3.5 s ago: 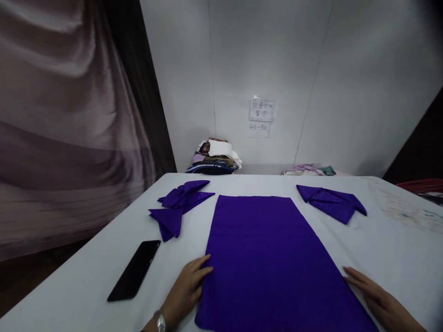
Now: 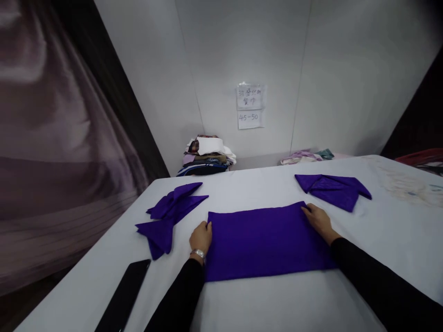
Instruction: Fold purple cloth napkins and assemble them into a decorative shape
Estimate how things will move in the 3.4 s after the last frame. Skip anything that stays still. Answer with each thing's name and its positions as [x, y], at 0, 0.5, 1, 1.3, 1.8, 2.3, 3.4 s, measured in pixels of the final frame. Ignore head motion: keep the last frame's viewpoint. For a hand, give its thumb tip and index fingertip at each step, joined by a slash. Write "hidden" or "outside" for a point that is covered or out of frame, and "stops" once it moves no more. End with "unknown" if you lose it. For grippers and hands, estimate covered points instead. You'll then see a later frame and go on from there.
left hand: [211, 223]/[210, 230] [215, 227]/[214, 229] [213, 227]/[210, 226] [213, 225]/[207, 221] [237, 245]/[230, 230] [241, 252]/[233, 236] [238, 226]/[231, 214]
right hand: [303, 208]/[304, 210] [304, 209]/[306, 211] [303, 207]/[304, 210] [305, 208]/[306, 208] [266, 252]/[261, 233] [325, 250]/[323, 232] [258, 228]/[258, 213]

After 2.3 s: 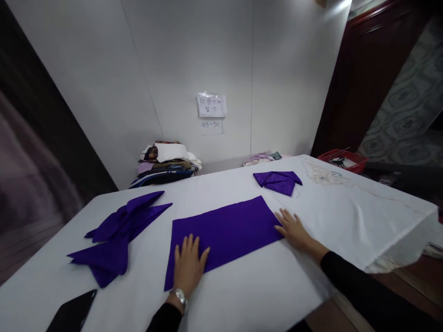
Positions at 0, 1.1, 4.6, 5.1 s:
left hand: [209, 249]/[201, 237] [206, 226]/[198, 218] [184, 225]/[183, 218] [218, 230]/[209, 219]
right hand: [274, 227]/[273, 215] [223, 223]/[223, 211] [251, 203]/[254, 196] [226, 229]/[226, 214]

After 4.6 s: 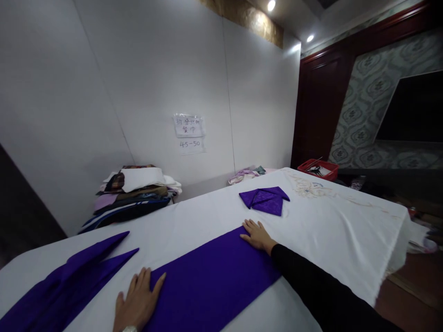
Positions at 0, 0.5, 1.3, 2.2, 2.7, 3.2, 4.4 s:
purple cloth napkin: [206, 281] [207, 293] [207, 290] outside [217, 310] [213, 307] [220, 304]
left hand: [153, 284]/[154, 271] [201, 284]/[190, 267] outside outside/[104, 328] [161, 298]/[154, 283] [151, 312]/[137, 300] outside
right hand: [241, 235]/[243, 224] [212, 281]/[211, 256] [286, 281]/[271, 271] [280, 230]/[276, 226] [244, 246]/[243, 232] [246, 247]/[247, 233] [266, 320]/[254, 285]

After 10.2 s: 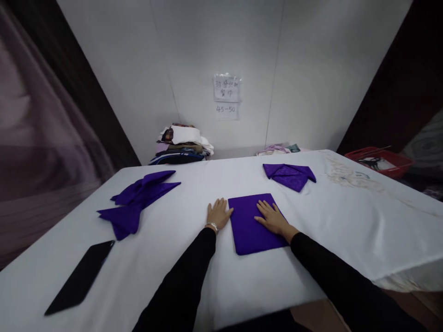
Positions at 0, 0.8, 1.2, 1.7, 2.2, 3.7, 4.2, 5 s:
purple cloth napkin: [255, 223] [258, 221] [255, 222] [255, 221] [256, 225] [255, 219] [240, 223] [243, 227]
left hand: [232, 208]/[227, 200] [256, 260]/[248, 231] [257, 267]/[248, 234] [255, 265]/[248, 234] [243, 209]/[237, 200] [239, 244]/[248, 242] [211, 229]/[219, 220] [228, 229]/[221, 215]
right hand: [255, 218]/[256, 205] [238, 230]/[234, 214] [220, 209]/[221, 198] [220, 201]/[222, 192] [239, 204]/[241, 194] [274, 250]/[268, 228] [245, 238]/[240, 220] [229, 197]/[233, 189]

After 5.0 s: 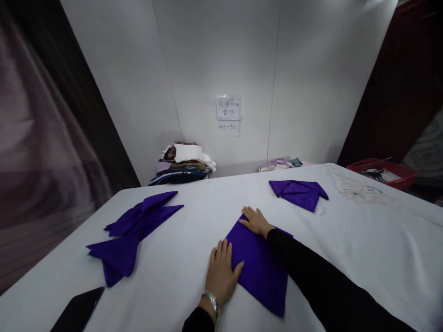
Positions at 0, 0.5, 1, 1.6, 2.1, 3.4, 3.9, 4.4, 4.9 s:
left hand: [242, 262]/[232, 244] [242, 261]/[231, 243] [236, 302]/[253, 276] [251, 278]/[254, 277] [253, 282]/[257, 289] [222, 276]/[220, 261] [219, 278]/[219, 264] [217, 280]/[218, 267] [217, 280]/[217, 268]
right hand: [239, 220]/[242, 210] [283, 232]/[282, 220] [293, 271]/[277, 256] [290, 288]/[273, 269] [285, 290]/[268, 283] [265, 241]/[266, 243] stops

